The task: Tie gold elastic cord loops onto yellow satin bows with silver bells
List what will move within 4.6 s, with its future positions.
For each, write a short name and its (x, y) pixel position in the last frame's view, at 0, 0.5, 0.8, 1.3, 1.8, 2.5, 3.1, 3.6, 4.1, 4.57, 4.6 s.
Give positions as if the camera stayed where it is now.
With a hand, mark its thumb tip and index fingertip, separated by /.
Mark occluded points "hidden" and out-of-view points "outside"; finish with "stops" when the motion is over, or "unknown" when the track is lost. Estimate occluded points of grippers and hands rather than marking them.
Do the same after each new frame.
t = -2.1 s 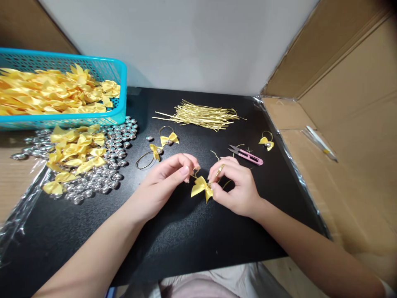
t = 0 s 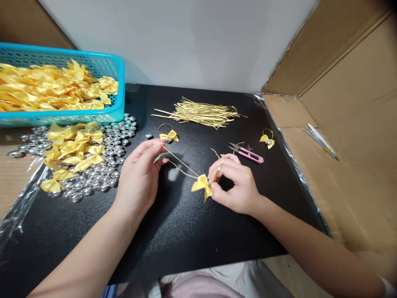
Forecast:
yellow satin bow with silver bell and gold ring: (203, 186) (203, 187) (206, 189) (209, 193) (207, 187) (210, 195) (206, 189) (201, 185) (203, 182) stops
long gold elastic cord: (179, 165) (196, 166) (196, 166) (189, 187) hidden hidden hidden hidden (196, 189) stops
left hand: (163, 145)/(163, 147) (201, 185)/(204, 184) (202, 183)/(203, 187) (205, 185)/(204, 191) (203, 185)/(202, 192) (208, 186)/(205, 195) (204, 178)/(201, 188) (202, 177)/(200, 184) (200, 175)/(199, 181) stops
right hand: (214, 182)/(218, 188) (213, 182)/(216, 187) (212, 183)/(215, 188) (213, 184)/(214, 188) (210, 188)/(216, 190) (210, 189)/(217, 193) (208, 186)/(210, 185) (206, 181)/(208, 184) (211, 172)/(209, 177) stops

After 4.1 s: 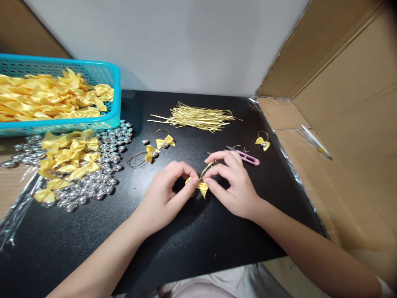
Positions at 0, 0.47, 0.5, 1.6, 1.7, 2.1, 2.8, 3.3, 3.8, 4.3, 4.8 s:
right hand: (207, 177)/(205, 182) (206, 177)/(205, 181) (206, 177)/(205, 181) (204, 179)/(206, 186) (203, 180)/(207, 184) (208, 185)/(214, 195) (207, 184)/(212, 191) (206, 183)/(212, 194) (206, 184)/(210, 193) (201, 186)/(202, 181) (204, 178)/(206, 178)

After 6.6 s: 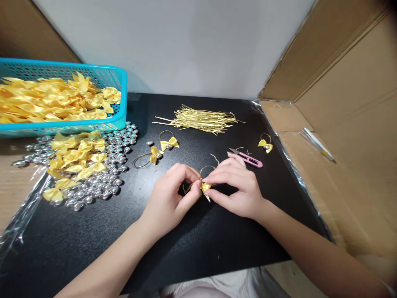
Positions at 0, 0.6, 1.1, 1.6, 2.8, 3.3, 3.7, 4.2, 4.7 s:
yellow satin bow with silver bell and gold ring: (205, 189) (206, 189) (208, 192) (209, 193) (212, 199) (209, 196) (211, 196) (210, 198) (211, 194)
left hand: (198, 181)/(197, 189) (201, 184)/(200, 193) (201, 183)/(201, 192) (202, 185)/(206, 189) (212, 191)/(210, 199) (208, 188)/(207, 196) (210, 187)/(209, 196) (211, 189)/(209, 197) (208, 189)/(209, 193)
right hand: (206, 187)/(206, 187) (211, 184)/(210, 190) (214, 181)/(209, 186) (216, 181)/(210, 186) (219, 188)/(214, 195) (216, 187)/(215, 189) (217, 184)/(219, 189) (219, 188)/(217, 198) (218, 183)/(218, 186)

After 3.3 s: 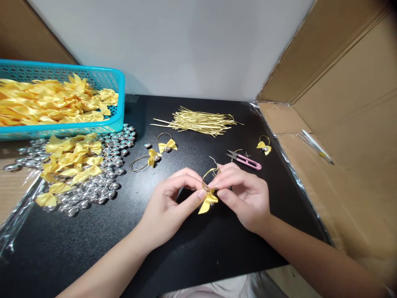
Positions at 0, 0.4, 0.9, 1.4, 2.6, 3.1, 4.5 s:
yellow satin bow with silver bell and gold ring: (208, 200) (210, 200) (209, 203) (209, 198) (207, 198) (215, 213) (212, 209)
long gold elastic cord: hidden hidden hidden hidden hidden (206, 212) (194, 192)
left hand: (206, 191)/(206, 200) (208, 191)/(208, 200) (209, 193)/(208, 201) (206, 193)/(207, 197) (204, 190)/(202, 200) (213, 202)/(205, 213) (203, 189)/(199, 200)
right hand: (215, 191)/(214, 194) (216, 188)/(217, 193) (217, 192)/(216, 202) (217, 186)/(217, 190) (206, 189)/(212, 187) (215, 199)/(220, 193) (209, 198)/(216, 194)

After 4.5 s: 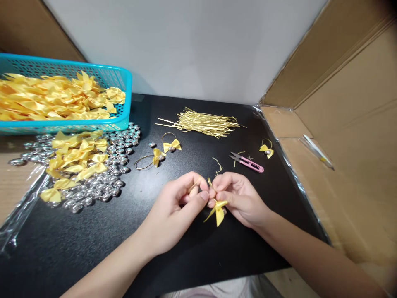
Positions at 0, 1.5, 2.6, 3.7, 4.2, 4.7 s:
yellow satin bow with silver bell and gold ring: (218, 209) (231, 193) (233, 201) (251, 150) (241, 178) (233, 194)
long gold elastic cord: (200, 192) (202, 180) (209, 193) (191, 154) (203, 231) (245, 271)
left hand: (209, 190)/(204, 201) (179, 164)/(183, 168) (202, 187)/(203, 194) (91, 142)/(90, 152) (193, 296)/(199, 275) (231, 187)/(229, 190)
right hand: (216, 199)/(222, 195) (232, 180)/(237, 182) (231, 192)/(236, 185) (260, 144)/(263, 141) (248, 180)/(254, 167) (238, 198)/(246, 182)

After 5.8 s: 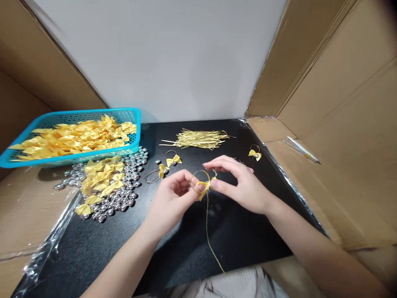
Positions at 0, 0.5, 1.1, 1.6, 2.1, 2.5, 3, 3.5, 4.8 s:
yellow satin bow with silver bell and gold ring: (206, 187) (204, 186) (204, 187) (203, 186) (206, 186) (192, 174) (163, 160) (167, 163) (198, 182)
long gold elastic cord: (208, 232) (207, 227) (208, 228) (208, 227) (208, 226) (205, 220) (225, 199) (239, 193) (206, 204)
left hand: (210, 186)/(197, 191) (206, 185)/(198, 191) (208, 186)/(204, 187) (209, 189)/(202, 189) (207, 186)/(201, 190) (189, 175)/(183, 176) (159, 161)/(153, 162) (168, 167)/(163, 164) (193, 184)/(193, 183)
right hand: (210, 182)/(206, 172) (208, 184)/(211, 185) (208, 185)/(210, 187) (210, 186)/(209, 189) (213, 184)/(212, 179) (194, 220)/(195, 202) (284, 234)/(264, 217) (374, 234)/(336, 250) (203, 192)/(202, 195)

